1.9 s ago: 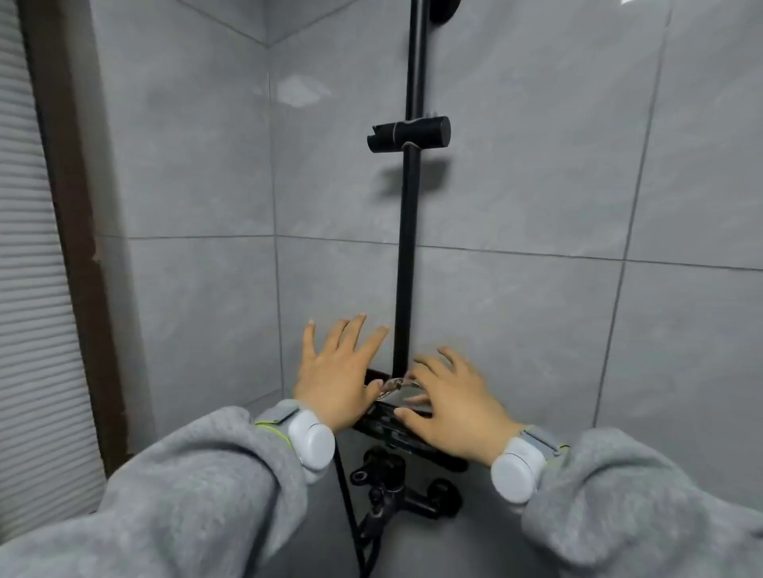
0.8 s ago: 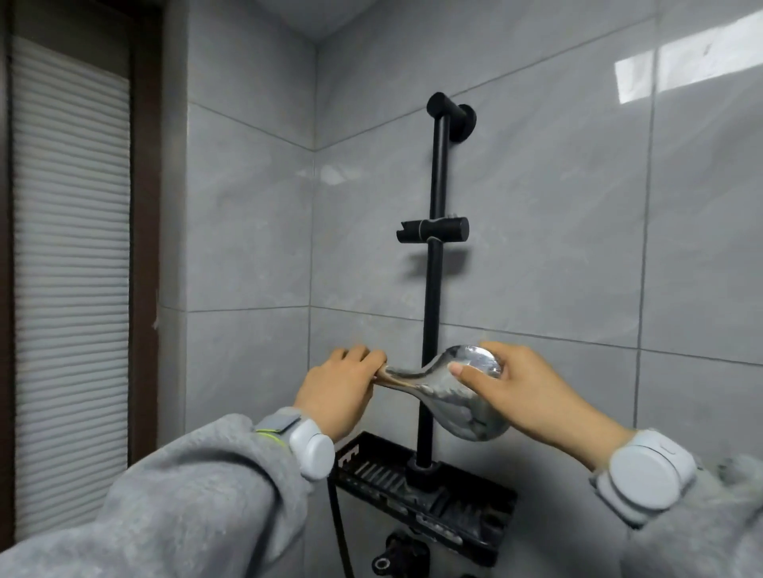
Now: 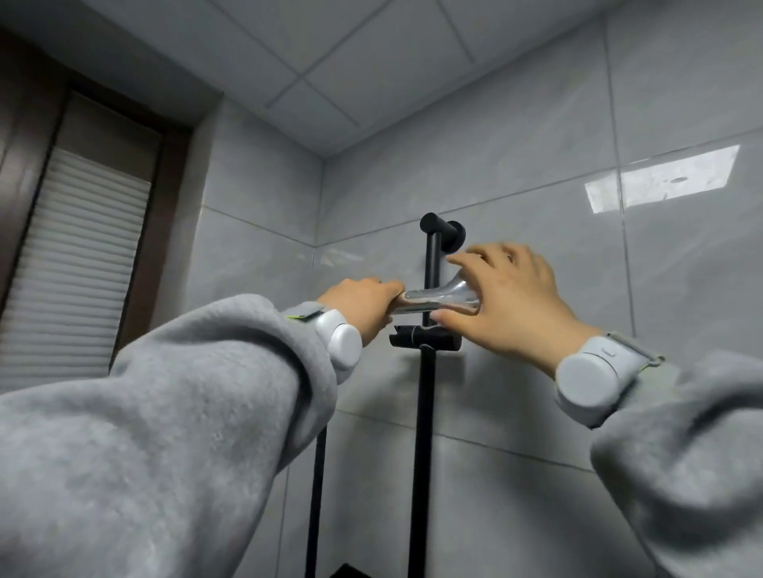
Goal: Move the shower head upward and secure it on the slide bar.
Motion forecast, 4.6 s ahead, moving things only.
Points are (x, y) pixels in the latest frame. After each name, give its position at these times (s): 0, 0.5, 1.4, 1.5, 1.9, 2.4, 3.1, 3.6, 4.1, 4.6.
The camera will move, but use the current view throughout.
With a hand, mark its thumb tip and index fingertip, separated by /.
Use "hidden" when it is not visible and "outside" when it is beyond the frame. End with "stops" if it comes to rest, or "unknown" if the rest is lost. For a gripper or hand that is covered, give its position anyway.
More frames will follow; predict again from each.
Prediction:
chrome shower head: (451, 298) (463, 324) (474, 333) (470, 340) (455, 417) (428, 449) (368, 459) (376, 468) (378, 462) (363, 464)
left hand: (389, 311)/(390, 301) (403, 364)/(391, 303) (399, 367)/(402, 362) (392, 344)/(402, 347) (416, 319)/(407, 348) (412, 330)/(408, 346) (401, 349)/(398, 334) (406, 352)/(396, 312) (416, 350)/(398, 314) (398, 349)/(400, 333)
right hand: (436, 311)/(451, 257) (446, 328)/(469, 322) (462, 334)/(499, 339) (459, 341)/(494, 343) (435, 387)/(463, 382) (405, 418)/(443, 412) (407, 429)/(438, 433) (423, 431)/(453, 437) (429, 423)/(458, 431) (437, 425)/(466, 436)

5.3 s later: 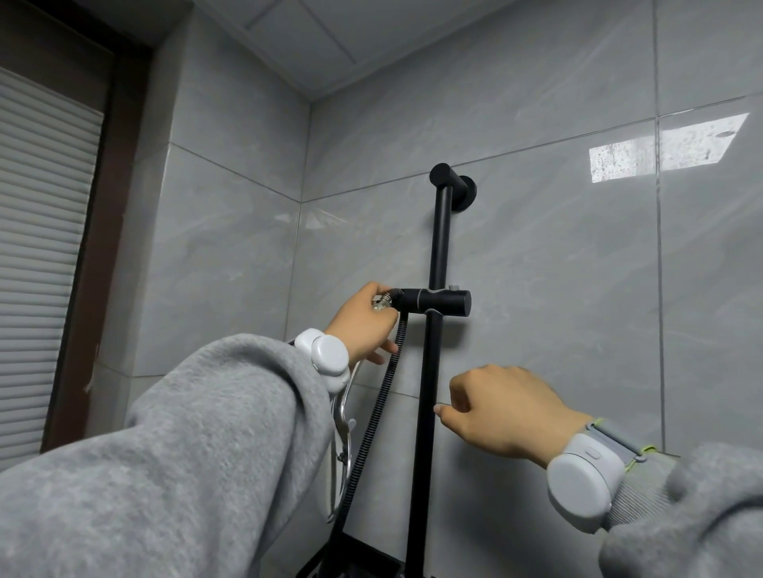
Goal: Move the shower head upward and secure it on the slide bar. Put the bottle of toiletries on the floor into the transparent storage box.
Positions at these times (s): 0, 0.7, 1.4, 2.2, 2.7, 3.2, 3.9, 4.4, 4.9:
chrome shower head: (341, 431) (367, 434) (358, 448) (358, 448) (358, 448) hidden hidden hidden hidden
left hand: (386, 313)/(400, 296) (407, 318)/(397, 287) (410, 311)/(395, 268) (257, 353)/(241, 293) (38, 398)/(22, 326) outside outside unknown
right hand: (436, 399)/(465, 408) (437, 389)/(466, 401) (434, 360)/(446, 309) (295, 355)/(315, 300) (65, 405)/(105, 336) outside outside outside unknown

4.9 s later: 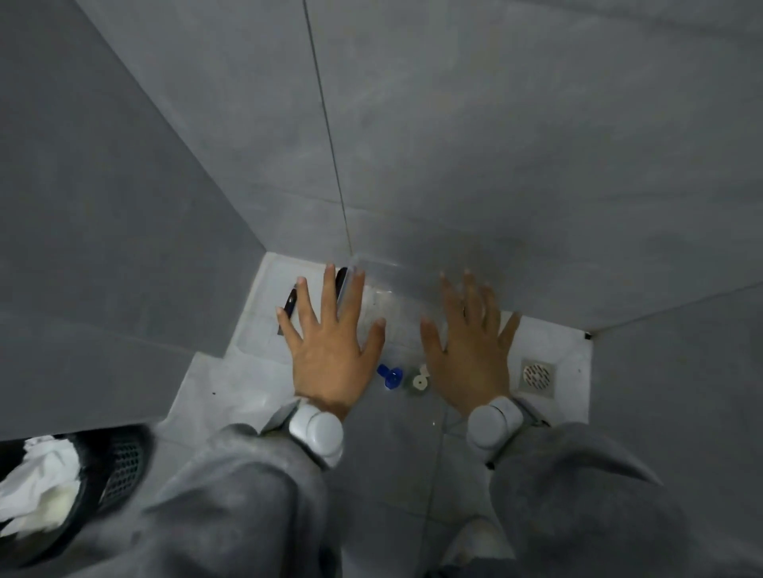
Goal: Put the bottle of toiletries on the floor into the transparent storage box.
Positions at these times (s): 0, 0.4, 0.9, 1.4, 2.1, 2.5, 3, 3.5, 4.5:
left hand: (379, 316)/(354, 270) (368, 313)/(351, 279) (379, 308)/(369, 280) (380, 317)/(375, 288) (377, 338)/(376, 308) (376, 363)/(383, 332) (370, 366)/(380, 335) (373, 366)/(383, 337) (384, 387)/(398, 365)
right hand: (426, 315)/(447, 273) (399, 317)/(414, 285) (396, 311)/(403, 285) (392, 324)/(397, 300) (391, 340)/(394, 315) (395, 373)/(388, 346) (398, 388)/(380, 362) (396, 390)/(388, 367) (428, 399)/(426, 388)

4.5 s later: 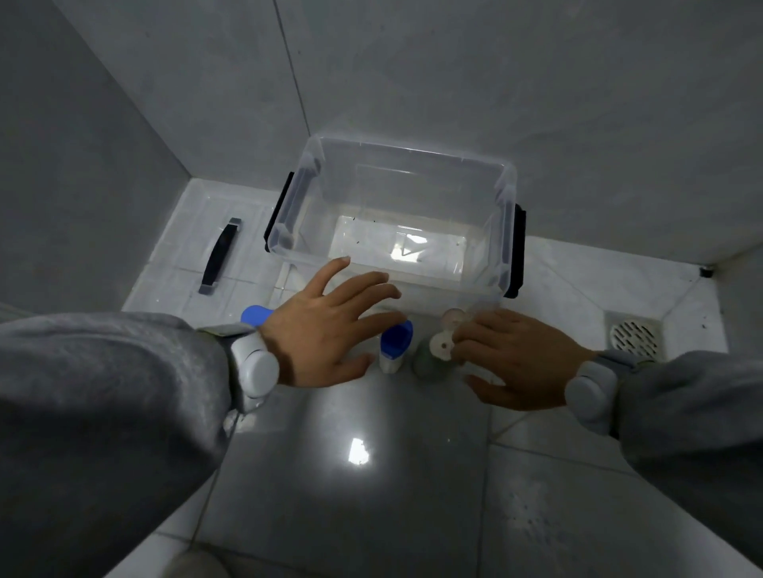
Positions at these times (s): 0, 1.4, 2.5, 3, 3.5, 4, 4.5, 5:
green bottle with cream cap: (434, 355) (436, 355) (433, 357) (438, 356) (437, 357) (439, 356) (447, 364) (451, 336)
white bottle with blue flip cap: (395, 346) (394, 344) (398, 342) (395, 348) (395, 352) (397, 352) (394, 347) (391, 276)
left hand: (373, 354)/(398, 311) (372, 361)/(394, 324) (372, 358)/(370, 347) (370, 355)/(411, 311) (385, 366)/(425, 315) (385, 358)/(435, 314) (391, 362)/(433, 300) (406, 302)/(430, 190)
right hand: (463, 375)/(457, 355) (449, 363)/(449, 319) (480, 372)/(444, 347) (462, 377)/(444, 325) (447, 385)/(443, 330) (442, 379)/(437, 333) (445, 391)/(442, 338) (443, 376)/(444, 306)

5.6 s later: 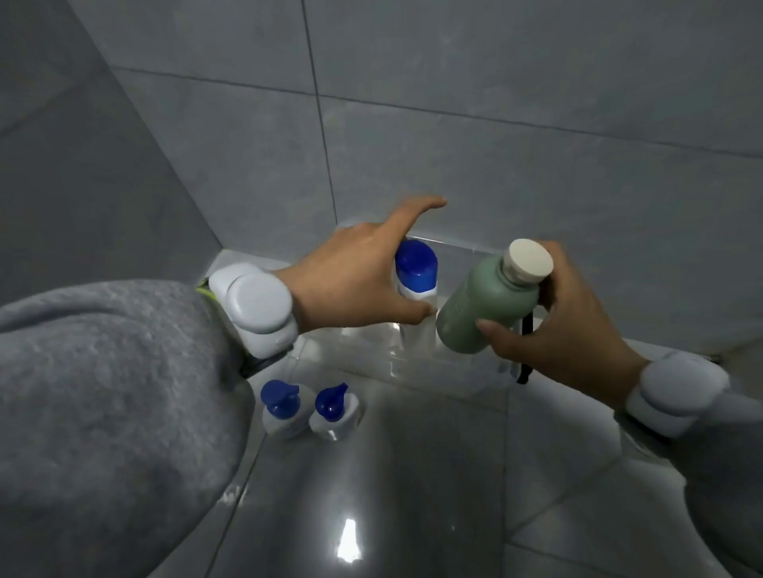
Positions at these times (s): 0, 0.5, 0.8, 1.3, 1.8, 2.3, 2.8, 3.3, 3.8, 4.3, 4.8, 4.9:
green bottle with cream cap: (489, 300) (437, 306) (385, 319) (373, 328) stops
white bottle with blue flip cap: (416, 286) (385, 276) (355, 303) (348, 317) (349, 317) (338, 314) stops
white bottle with light blue pump: (285, 410) (285, 410) (285, 410) (285, 410) (285, 410) (285, 410) (285, 410) (282, 414) (286, 410) (319, 403) (366, 338) (377, 319)
white bottle with dark blue pump: (336, 414) (336, 414) (336, 414) (336, 414) (336, 414) (336, 414) (336, 414) (327, 413) (331, 410) (365, 388) (427, 307) (436, 295)
left hand: (431, 306)/(440, 197) (398, 293)/(401, 212) (360, 314)/(380, 249) (342, 325)/(383, 263) (348, 325)/(384, 263) (364, 316)/(370, 276) (311, 374)/(329, 334) (277, 409)/(293, 381) (276, 407)/(300, 369) (335, 385)/(341, 343) (387, 294)/(398, 244) (397, 284)/(404, 233)
right hand: (482, 326)/(504, 257) (426, 323)/(440, 280) (379, 333)/(392, 308) (367, 338)/(376, 319) (367, 341)/(377, 302) (397, 328)/(394, 311) (342, 403)/(337, 366) (328, 417)/(319, 380) (329, 422)/(318, 386) (362, 381)/(354, 330) (426, 263)/(443, 200) (436, 258)/(454, 197)

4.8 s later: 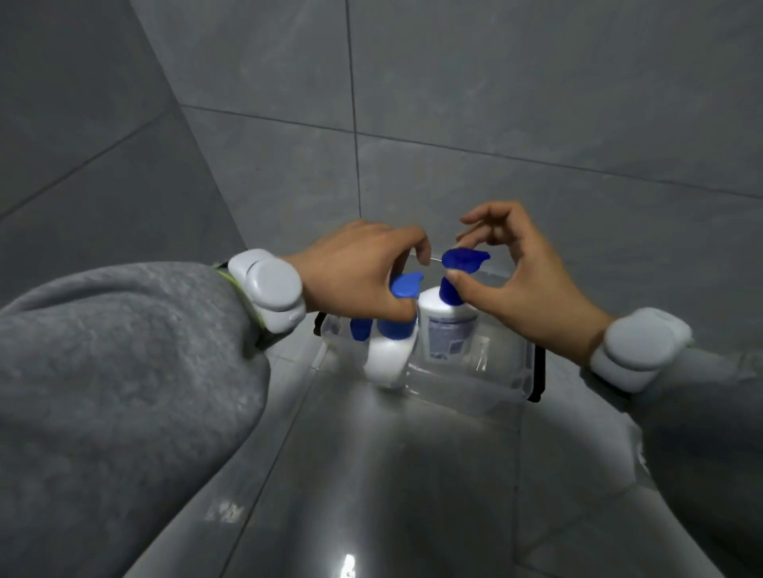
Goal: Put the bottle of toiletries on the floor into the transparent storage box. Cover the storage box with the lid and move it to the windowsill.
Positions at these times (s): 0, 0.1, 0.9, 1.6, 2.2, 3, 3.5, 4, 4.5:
white bottle with light blue pump: (393, 340) (403, 324) (433, 320) (432, 345) (433, 343) hidden hidden (410, 323) (410, 323)
white bottle with dark blue pump: (449, 313) (457, 304) (472, 335) (459, 356) (462, 359) hidden hidden hidden hidden
clear lid with black handle: (273, 310) (273, 310) (273, 310) (273, 310) (273, 310) (273, 310) (273, 310) (264, 322) (270, 331)
left hand: (413, 303)/(424, 260) (422, 294)/(429, 251) (453, 289)/(455, 233) (441, 347)/(448, 303) (440, 341)/(443, 302) (353, 304)/(348, 278) (258, 327)/(260, 296) (263, 352)/(270, 329) (267, 358)/(272, 342)
right hand: (450, 276)/(466, 222) (457, 273)/(475, 221) (476, 319)/(478, 277) (458, 357)/(449, 324) (464, 365)/(450, 326) (391, 317)/(387, 294) (287, 308)/(289, 289) (277, 308)/(282, 296) (283, 306)/(287, 295)

